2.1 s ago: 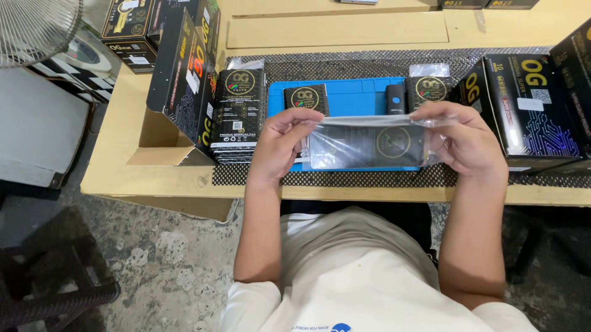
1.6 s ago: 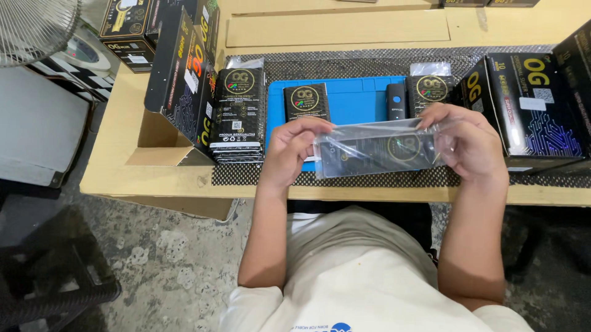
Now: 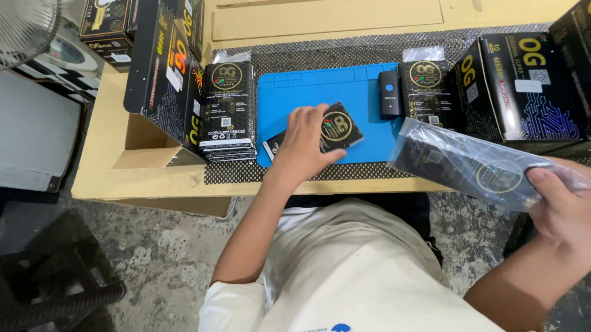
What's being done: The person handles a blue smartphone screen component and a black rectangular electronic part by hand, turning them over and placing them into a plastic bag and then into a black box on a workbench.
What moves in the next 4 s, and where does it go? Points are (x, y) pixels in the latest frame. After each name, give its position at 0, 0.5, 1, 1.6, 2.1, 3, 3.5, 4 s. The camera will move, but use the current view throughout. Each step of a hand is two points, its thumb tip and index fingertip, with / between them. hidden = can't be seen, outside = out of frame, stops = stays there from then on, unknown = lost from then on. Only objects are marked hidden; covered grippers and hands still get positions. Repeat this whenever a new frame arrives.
phone screen in clear plastic bag: (476, 168) (465, 187) (444, 177) (447, 180) hidden hidden hidden hidden
flat black OG box: (323, 133) (346, 157) (365, 170) (381, 190) (394, 152) (418, 91) (431, 97) (430, 98)
left hand: (345, 153)/(328, 110) (353, 189)/(382, 133) (375, 198)/(393, 134) (394, 213)/(405, 157) (405, 184)/(364, 111) (405, 128)/(401, 98) (420, 134)/(419, 106) (410, 145)/(411, 120)
right hand: (535, 170)/(530, 160) (523, 178)/(514, 172) (482, 167)/(477, 157) (444, 193)/(431, 163) (407, 233)/(382, 169) (435, 155)/(461, 117) (435, 144)/(437, 122) (436, 145)/(438, 123)

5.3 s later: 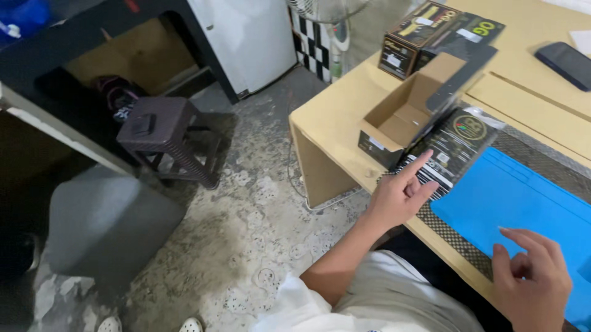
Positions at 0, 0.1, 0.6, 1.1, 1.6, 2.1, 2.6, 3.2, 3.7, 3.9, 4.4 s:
flat black OG box: (452, 149) (452, 149) (452, 149) (452, 149) (394, 142) (468, 189) (502, 206) (524, 226) (514, 197) (482, 173) (471, 166)
left hand: (435, 188)/(431, 153) (436, 188)/(432, 148) (417, 172)/(408, 135) (390, 168)/(381, 141) (376, 163)/(379, 158) (405, 195)/(410, 191) (449, 203)/(458, 185) (480, 242)/(514, 192) (474, 225)/(492, 169) (468, 198)/(453, 161) (467, 194)/(462, 175)
right hand: (502, 246)/(504, 233) (486, 244)/(491, 229) (472, 224)/(472, 214) (448, 217)/(445, 210) (448, 217)/(444, 208) (494, 227)/(497, 250) (537, 247)/(518, 253) outside/(574, 232) outside outside outside

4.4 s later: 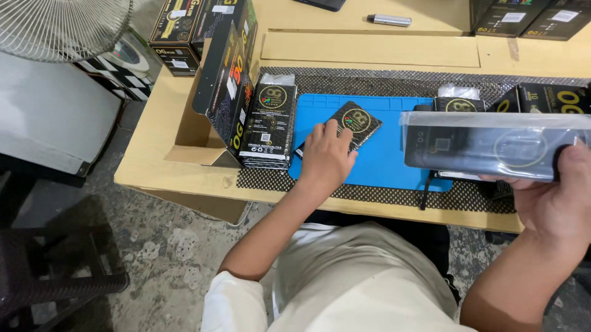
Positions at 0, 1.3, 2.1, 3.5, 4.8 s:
flat black OG box: (345, 129) (325, 126) (325, 126) (324, 116) (339, 120)
black phone screen glass: (494, 148) (425, 133) (413, 152) (410, 137) (406, 116)
clear plastic bag: (491, 142) (437, 118) (400, 153) (366, 156) (376, 144)
clear printed protective film: hidden hidden hidden (410, 137) (406, 116)
left hand: (355, 153)/(344, 139) (365, 154)/(382, 144) (364, 176)/(369, 164) (344, 144)/(325, 111) (335, 155)/(344, 138)
right hand: (574, 147)/(535, 129) (447, 111)/(446, 109) (455, 144)/(456, 154) (448, 148)/(434, 142) (441, 136)/(425, 121)

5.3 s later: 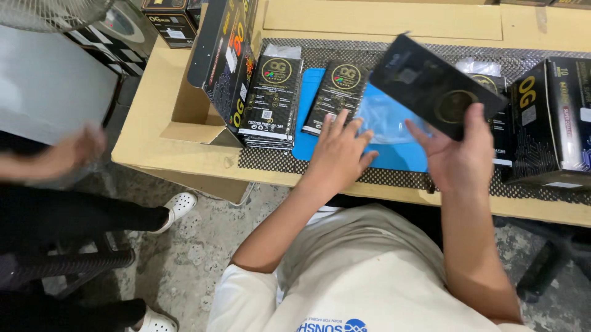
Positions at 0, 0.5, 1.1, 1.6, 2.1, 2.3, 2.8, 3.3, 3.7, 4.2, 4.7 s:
black phone screen glass: (437, 88) (536, 88) (524, 99) (522, 104) (481, 106) (473, 113) (456, 106) (439, 111) (414, 109) (417, 72) (389, 123)
small black device with strap: hidden (439, 92) (441, 115) (385, 84) (328, 111) (332, 111) (340, 102) (342, 106) stops
clear printed protective film: (437, 88) (536, 88) (524, 99) (522, 104) (481, 106) (473, 113) (456, 106) (439, 111) (414, 109) (403, 110) (407, 184)
left hand: (377, 153)/(371, 133) (422, 134)/(450, 108) (457, 83)/(451, 85) (393, 69)/(395, 90) (346, 95)/(335, 70) (345, 110)/(338, 76) (346, 114)/(339, 92) (404, 184)/(412, 161) (396, 169)/(397, 153) (397, 146)/(393, 131) (371, 153)/(359, 150)
right hand: (480, 106)/(456, 92) (586, 130)/(562, 99) (581, 138)/(559, 104) (572, 143)/(543, 105) (514, 132)/(508, 100) (506, 133)/(499, 110) (498, 113)/(497, 106) (470, 75)/(484, 54) (456, 56)/(456, 54) (410, 137)/(413, 140) (449, 208)/(455, 204)

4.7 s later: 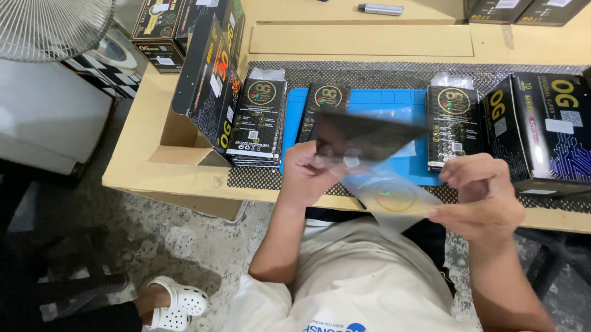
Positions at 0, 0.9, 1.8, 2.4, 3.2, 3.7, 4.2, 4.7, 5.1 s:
black phone screen glass: (368, 136) (397, 94) (392, 96) (396, 98) (393, 99) (392, 100) (386, 103) stops
clear printed protective film: (388, 194) (416, 171) (396, 151) (391, 161) (385, 163) (382, 163) (379, 163) (378, 165) (385, 157)
left hand: (352, 166)/(341, 163) (337, 160)/(334, 152) (340, 130)/(327, 86) (337, 130)/(327, 102) (332, 129)/(323, 102) (330, 130)/(323, 102) (328, 129)/(320, 104) (328, 129)/(321, 105) (336, 133)/(329, 98)
right hand: (429, 215)/(434, 212) (494, 164)/(482, 159) (463, 147)/(454, 142) (456, 160)/(450, 155) (451, 165)/(446, 160) (447, 166)/(442, 162) (447, 169)/(439, 163) (438, 174)/(438, 169) (449, 159)/(448, 154)

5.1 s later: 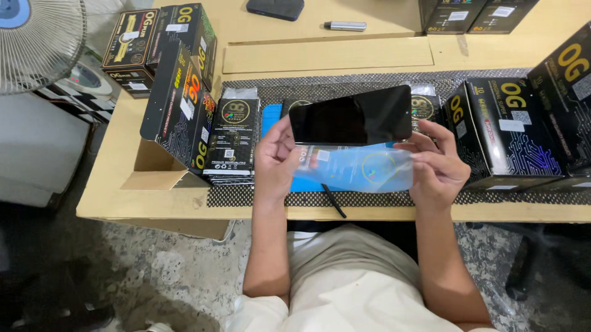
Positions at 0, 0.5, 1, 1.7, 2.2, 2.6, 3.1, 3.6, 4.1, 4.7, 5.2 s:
black phone screen glass: (353, 116) (358, 117) (356, 126) (353, 136) (359, 139) (361, 143) (359, 145) (366, 154) (369, 155) (369, 151) (367, 150)
clear printed protective film: (356, 167) (361, 136) (356, 127) (353, 136) (359, 139) (360, 141) (357, 141) (364, 137) (371, 123) (373, 116) (370, 116)
left hand: (308, 147)/(298, 115) (310, 152)/(306, 121) (306, 150)/(304, 121) (298, 144)/(299, 119) (305, 143)/(308, 129) (306, 140)/(311, 139) (305, 136)/(306, 145) (308, 142)/(311, 151) (310, 134)/(306, 148) (311, 132)/(303, 147) (308, 131)/(299, 148)
right hand: (414, 164)/(414, 160) (422, 143)/(423, 139) (423, 140)/(432, 116) (411, 158)/(415, 147) (417, 140)/(418, 140) (419, 130)/(421, 131) (415, 124)/(420, 128) (433, 115)/(437, 122) (444, 94)/(447, 101) (442, 77)/(450, 81) (441, 72)/(451, 71)

